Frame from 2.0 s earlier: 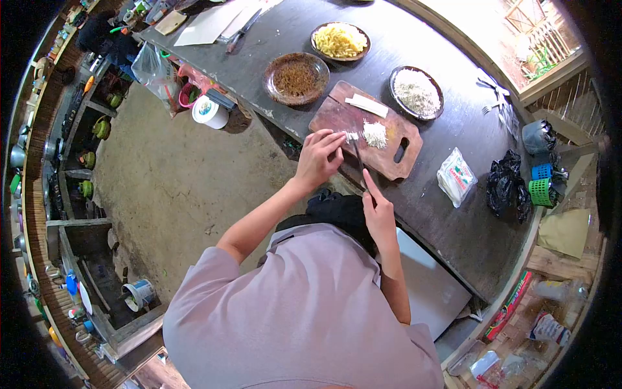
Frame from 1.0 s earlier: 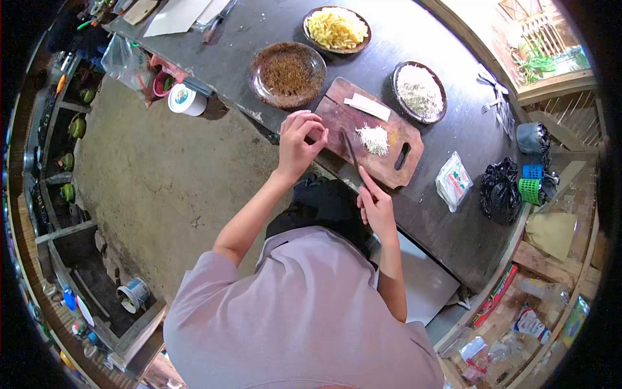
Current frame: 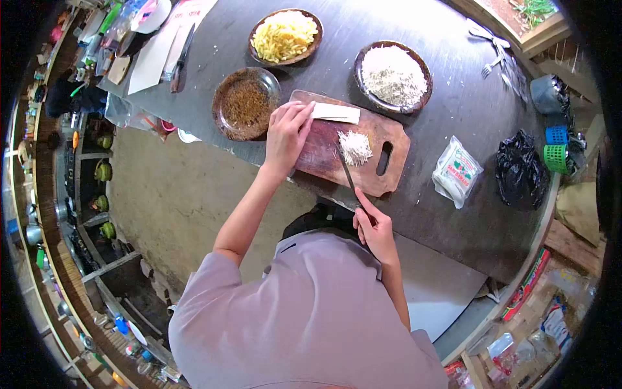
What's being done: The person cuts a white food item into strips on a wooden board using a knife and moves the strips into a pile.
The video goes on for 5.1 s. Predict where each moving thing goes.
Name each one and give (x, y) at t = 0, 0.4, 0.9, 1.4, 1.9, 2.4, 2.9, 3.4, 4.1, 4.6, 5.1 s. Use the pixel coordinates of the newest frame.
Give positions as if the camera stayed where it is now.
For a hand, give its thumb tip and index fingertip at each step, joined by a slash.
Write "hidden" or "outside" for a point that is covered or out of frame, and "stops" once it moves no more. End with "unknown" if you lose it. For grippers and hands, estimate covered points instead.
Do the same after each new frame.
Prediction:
dark-bladed kitchen knife: (348, 175) (355, 177) (351, 179) (343, 181) (335, 182) (338, 186) (339, 187) (338, 186) (332, 178) stops
narrow white food slice: (332, 111) (327, 112) (313, 157) (319, 154) (304, 156) stops
left hand: (311, 118)/(313, 101) (307, 124)/(310, 101) (300, 167)/(296, 145) (313, 163)/(316, 150) (326, 171)/(319, 150) (328, 173)/(321, 149) (328, 173)/(321, 150) (327, 173)/(321, 150) (326, 174)/(320, 151) stops
right hand: (357, 209)/(356, 187) (364, 212)/(363, 189) (354, 210)/(356, 187) (348, 211)/(350, 186) (342, 210)/(342, 186) (343, 212)/(345, 189) (343, 215)/(346, 192) (343, 213)/(344, 190) (337, 203)/(338, 179) (335, 203)/(335, 180) (337, 208)/(337, 185)

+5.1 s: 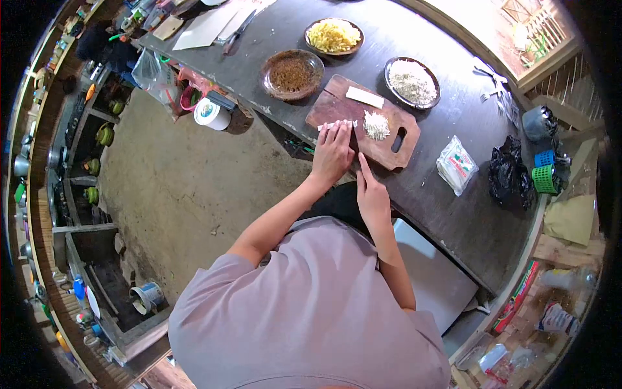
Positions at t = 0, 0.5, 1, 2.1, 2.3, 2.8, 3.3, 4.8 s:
right hand: (356, 171)/(360, 149) (359, 177)/(363, 157) (360, 175)/(363, 156) (356, 162)/(359, 144) (356, 166)/(359, 148) (353, 158)/(356, 139) (353, 159)/(356, 140) (356, 177)/(358, 156)

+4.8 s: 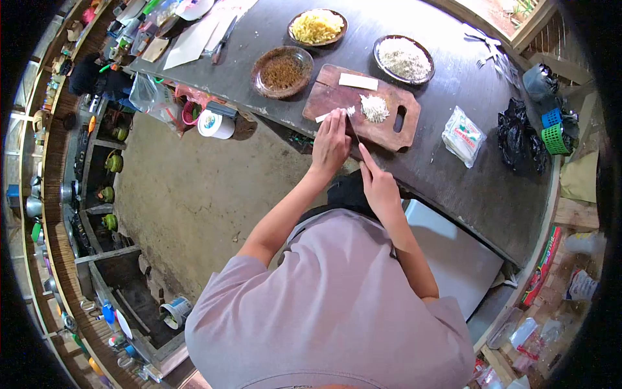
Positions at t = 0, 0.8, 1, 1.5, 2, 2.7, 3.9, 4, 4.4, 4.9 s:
dark-bladed kitchen knife: (356, 136) (354, 136) (348, 124) (347, 125) (349, 130) (346, 127) (344, 128) (344, 125) (342, 124) (345, 130)
right hand: (361, 163)/(360, 142) (360, 164)/(360, 145) (354, 148)/(354, 129) (353, 148)/(354, 128) (354, 156)/(355, 136) (352, 148)/(352, 128) (352, 150)/(351, 132) (349, 145)/(348, 127) (348, 144)/(347, 126) (351, 155)/(352, 135)

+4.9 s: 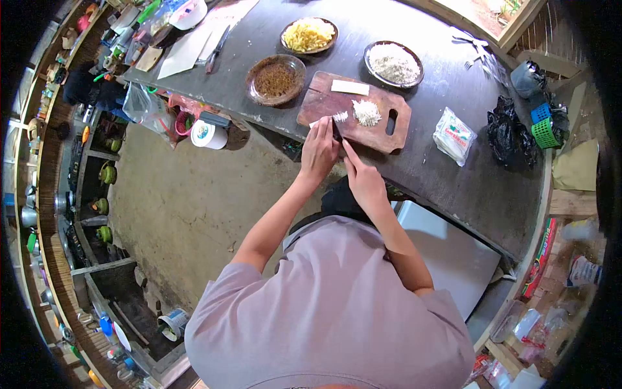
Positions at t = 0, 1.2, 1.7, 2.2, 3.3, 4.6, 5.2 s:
narrow white food slice: (317, 124) (316, 124) (315, 124) (316, 123) (316, 123) (328, 118) (330, 119)

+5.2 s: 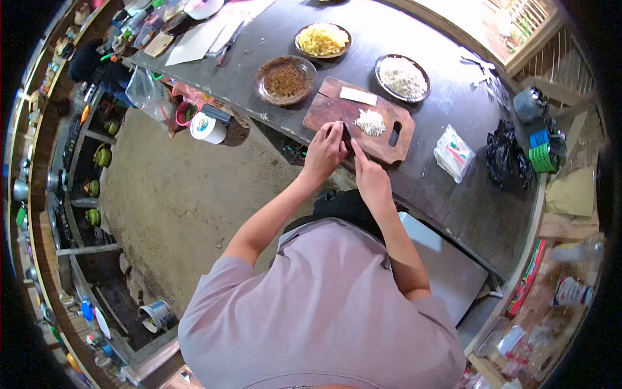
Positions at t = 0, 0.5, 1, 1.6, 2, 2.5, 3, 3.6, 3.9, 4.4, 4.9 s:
right hand: (357, 158)/(354, 137) (353, 155)/(350, 134) (350, 152)/(349, 133) (349, 158)/(349, 138) (347, 155)/(348, 135) (351, 166)/(351, 145) (353, 171)/(353, 148) (349, 158)/(348, 136) (352, 166)/(350, 145) (354, 169)/(353, 148) (354, 170)/(353, 150)

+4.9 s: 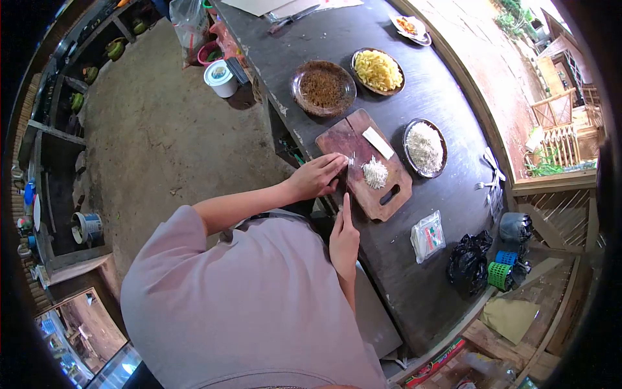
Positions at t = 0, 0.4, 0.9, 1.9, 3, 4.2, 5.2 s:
dark-bladed kitchen knife: (346, 185) (346, 180) (345, 181) (345, 180) (344, 178) (347, 165) (345, 168)
right hand: (339, 210)/(348, 191) (339, 205)/(348, 185) (338, 206)/(348, 187) (337, 206)/(346, 186) (337, 203)/(347, 183) (339, 187)/(350, 168) (339, 195)/(349, 173)

